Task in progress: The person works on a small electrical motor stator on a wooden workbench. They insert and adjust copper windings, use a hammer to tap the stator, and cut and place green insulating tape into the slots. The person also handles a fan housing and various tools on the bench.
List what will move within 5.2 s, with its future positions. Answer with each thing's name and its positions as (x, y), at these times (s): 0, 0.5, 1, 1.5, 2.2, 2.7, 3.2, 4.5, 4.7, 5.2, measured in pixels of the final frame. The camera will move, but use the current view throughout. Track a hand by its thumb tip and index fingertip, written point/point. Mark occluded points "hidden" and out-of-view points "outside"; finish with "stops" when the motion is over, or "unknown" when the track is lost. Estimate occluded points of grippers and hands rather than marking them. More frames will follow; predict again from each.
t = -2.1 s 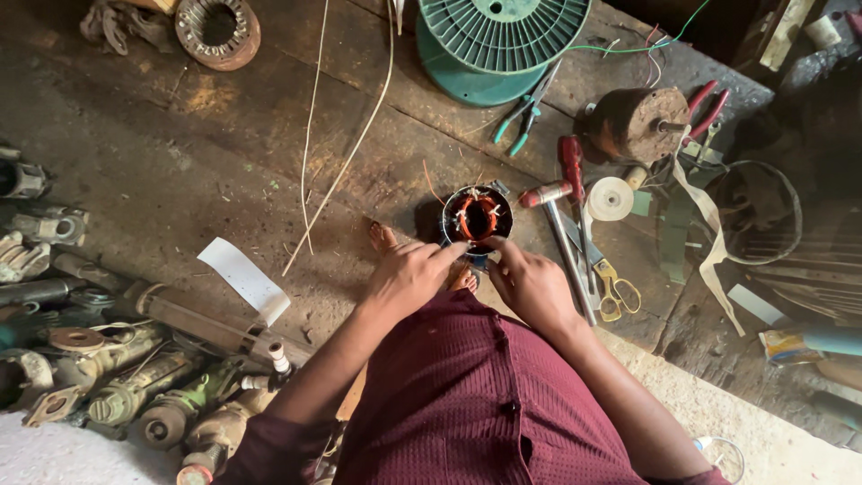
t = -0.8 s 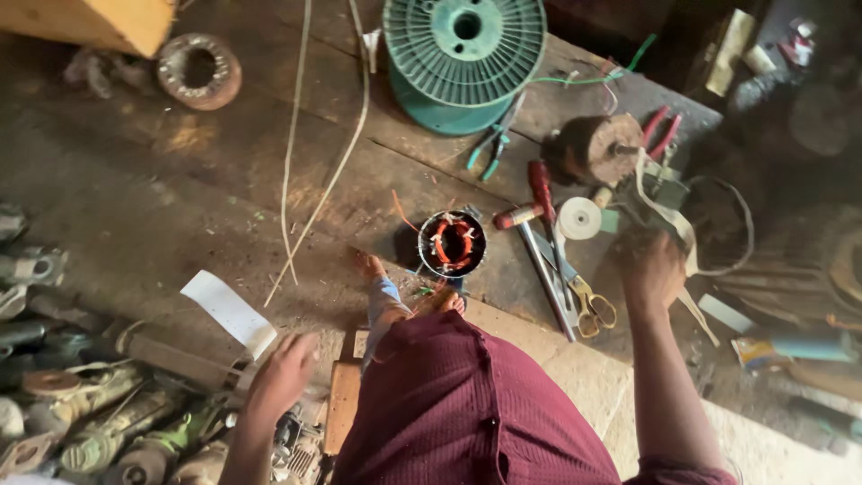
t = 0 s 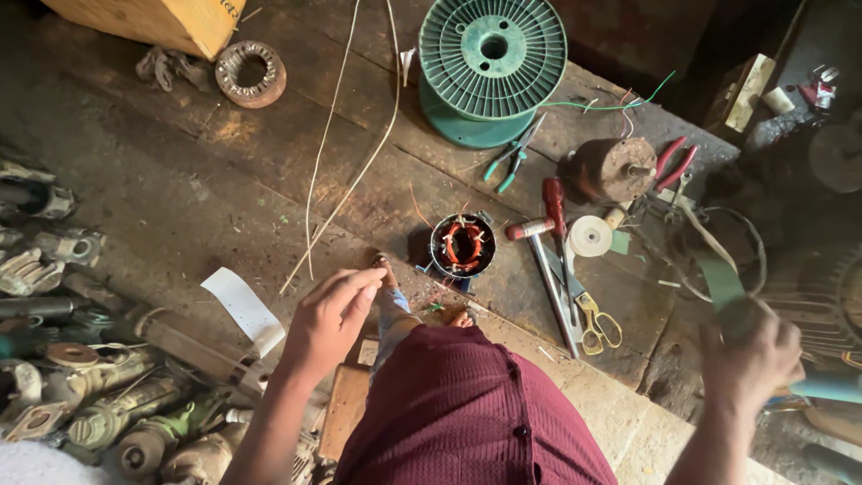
green insulating paper strip: (723, 286) (627, 367) (547, 382) (470, 244) (513, 204) (523, 186) (555, 273) (581, 277) (591, 269) (627, 286)
brass-handled scissors: (583, 300) (583, 300) (583, 300) (583, 300) (583, 300) (583, 300) (583, 300) (587, 345) (618, 369) (584, 322)
loose white cloth tape strip: (722, 253) (698, 334) (662, 334) stops
left hand: (372, 289)/(378, 270) (530, 389)/(545, 361) (533, 352)/(543, 332) (414, 231)/(418, 209) (445, 235)/(435, 208) (476, 255)/(478, 241) (504, 284)/(495, 268) (540, 258)/(540, 258) (545, 249)/(545, 246) (585, 261)/(591, 255)
right hand: (709, 326)/(754, 314) (631, 417)/(654, 383) (547, 383)/(554, 353) (515, 264)/(498, 248) (512, 243)/(501, 232) (480, 280)/(511, 249) (541, 282)/(537, 273) (597, 373)/(599, 378) (615, 425)/(598, 405) (578, 374)/(545, 354)

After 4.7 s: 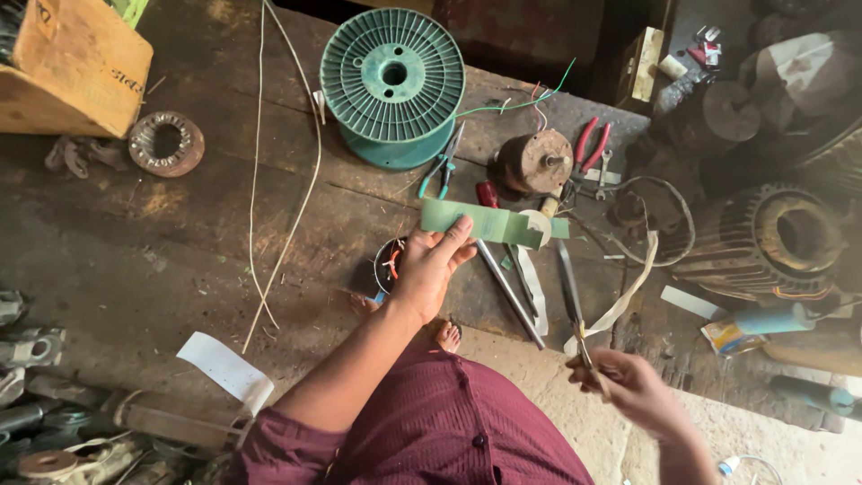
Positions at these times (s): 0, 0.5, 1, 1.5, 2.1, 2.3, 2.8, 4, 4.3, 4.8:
green insulating paper strip: (485, 224) (505, 224) (502, 220) (476, 241) (464, 274) (464, 277) (465, 286) (448, 240) stops
brass-handled scissors: (578, 323) (525, 285) (521, 283) (542, 288) (526, 313) (526, 316) (531, 322) (496, 224) stops
left hand: (463, 224)/(464, 222) (493, 223)/(500, 217) (493, 220)/(498, 212) (473, 249)/(489, 231) (485, 285)/(494, 285) (489, 290)/(497, 290) (493, 300)/(504, 299) (431, 220)/(456, 224) (435, 220)/(457, 228) (435, 218)/(453, 230)
right hand: (582, 374)/(567, 362) (519, 329)/(496, 324) (501, 325)/(498, 332) (521, 336)/(522, 340) (521, 379)/(553, 344) (517, 378)/(547, 339) (525, 383)/(560, 362) (468, 273)/(467, 272) stops

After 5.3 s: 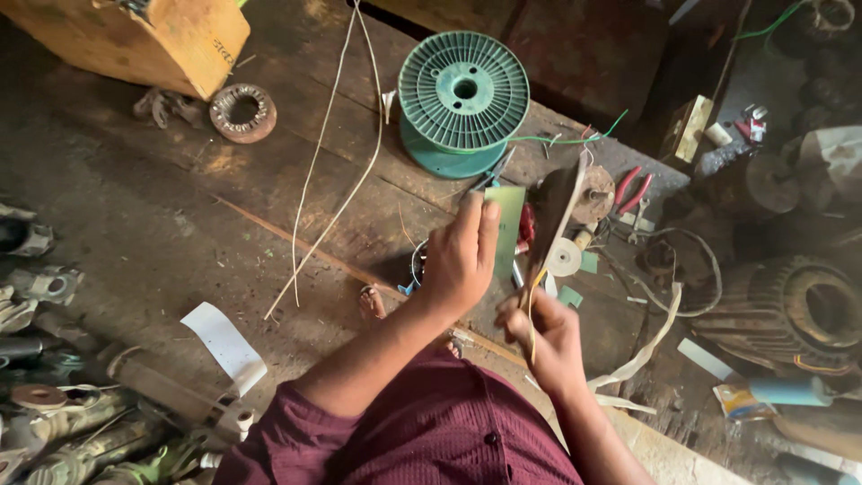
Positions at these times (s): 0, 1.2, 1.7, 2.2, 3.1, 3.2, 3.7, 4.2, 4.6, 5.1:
green insulating paper strip: (505, 229) (521, 207) (547, 257) (538, 268) (529, 292) (528, 296) (515, 308) (542, 343) (548, 335) (506, 317)
brass-handled scissors: (541, 269) (514, 302) (539, 297) (536, 306) (542, 319) (545, 323) (558, 342) (582, 305) (616, 304) (547, 322)
left hand: (497, 208)/(490, 211) (511, 187)/(505, 196) (544, 238)/(537, 239) (540, 244)/(533, 241) (534, 267)/(531, 259) (535, 269)/(530, 264) (534, 286)/(526, 286) (552, 351)/(550, 338) (529, 328)/(543, 329) (518, 277)/(514, 270)
right hand: (508, 317)/(501, 309) (487, 347)/(499, 358) (511, 341)/(505, 341) (507, 345)/(512, 354) (517, 351)/(530, 361) (522, 356)/(535, 367) (549, 381)/(574, 396) (571, 346)/(548, 347) (557, 340)/(559, 335) (517, 365)/(537, 354)

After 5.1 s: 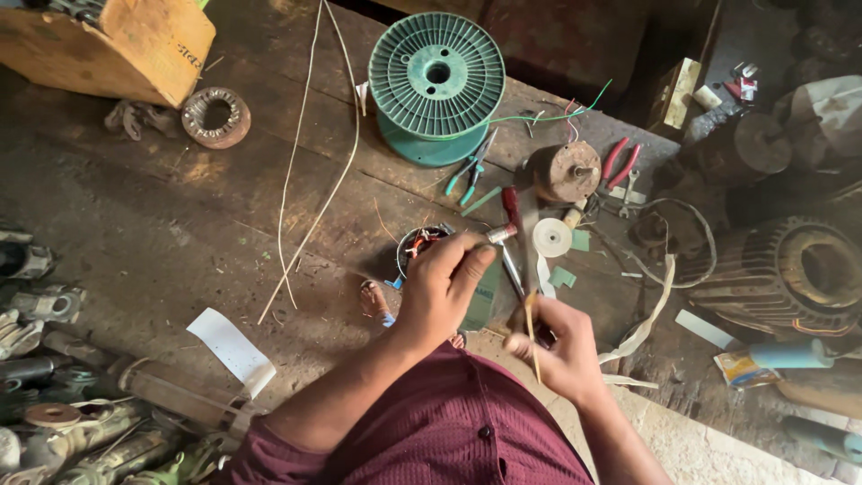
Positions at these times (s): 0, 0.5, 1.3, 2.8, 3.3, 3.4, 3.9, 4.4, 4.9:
green insulating paper strip: (482, 294) (474, 300) (463, 296) (454, 239) (425, 238) (426, 239) hidden hidden hidden
brass-handled scissors: (529, 296) (521, 308) (552, 316) (579, 276) stops
left hand: (490, 252)/(487, 247) (486, 256)/(483, 244) (487, 264)/(480, 264) (374, 230)/(376, 224) (390, 244)/(396, 226) (390, 245)/(397, 229) (408, 228)/(401, 245) (400, 227)/(406, 224) (395, 227)/(400, 220)
right hand: (501, 341)/(522, 329) (505, 339)/(533, 343) (545, 342)/(555, 350) (465, 250)/(461, 239) (440, 226)/(434, 219) (437, 224)/(432, 217) (424, 235)/(423, 227) (424, 238)/(413, 223) (428, 239)/(416, 232)

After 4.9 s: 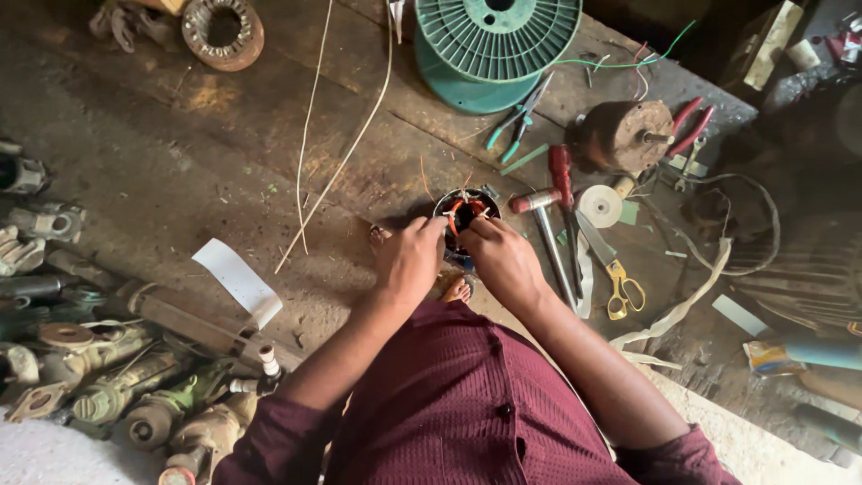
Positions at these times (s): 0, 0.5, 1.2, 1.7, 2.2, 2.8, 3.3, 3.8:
green insulating paper strip: hidden hidden hidden hidden (479, 283) (522, 246) (536, 208) (510, 205)
left hand: (439, 233)/(445, 224) (440, 261)/(449, 233) (439, 264)/(451, 237) (442, 266)/(454, 246) (488, 288)/(493, 264) (470, 241)/(473, 234) (477, 271)/(479, 257) (467, 205)/(468, 187)
right hand: (476, 251)/(463, 241) (494, 271)/(475, 233) (483, 274)/(468, 240) (491, 274)/(467, 242) (483, 303)/(479, 285) (515, 256)/(506, 237) (538, 212)/(543, 202) (519, 209)/(522, 196)

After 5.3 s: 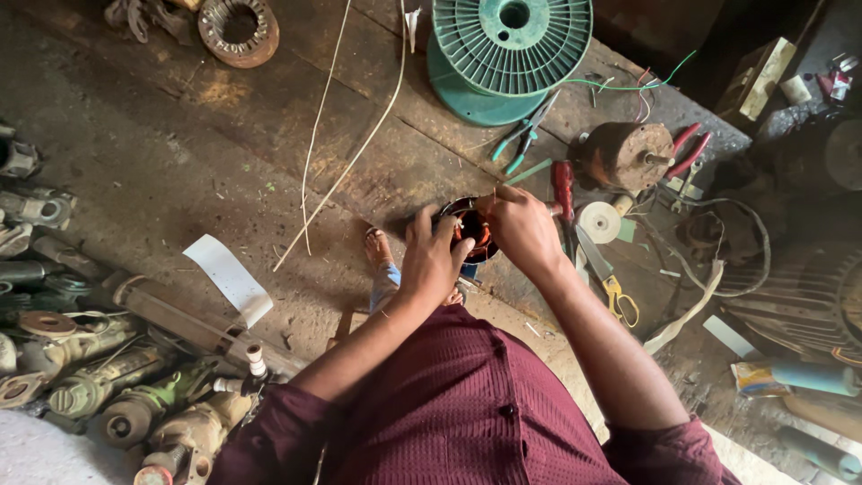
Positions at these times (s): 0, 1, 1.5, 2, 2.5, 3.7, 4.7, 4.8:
left hand: (471, 242)/(454, 219) (469, 240)/(455, 217) (463, 234)/(450, 219) (450, 219)/(452, 213) (457, 222)/(454, 223) (465, 221)/(447, 223) stops
right hand: (490, 210)/(482, 207) (479, 204)/(479, 205) (479, 214)/(476, 204) (494, 228)/(494, 213) (493, 223)/(487, 212) (494, 223)/(496, 221) stops

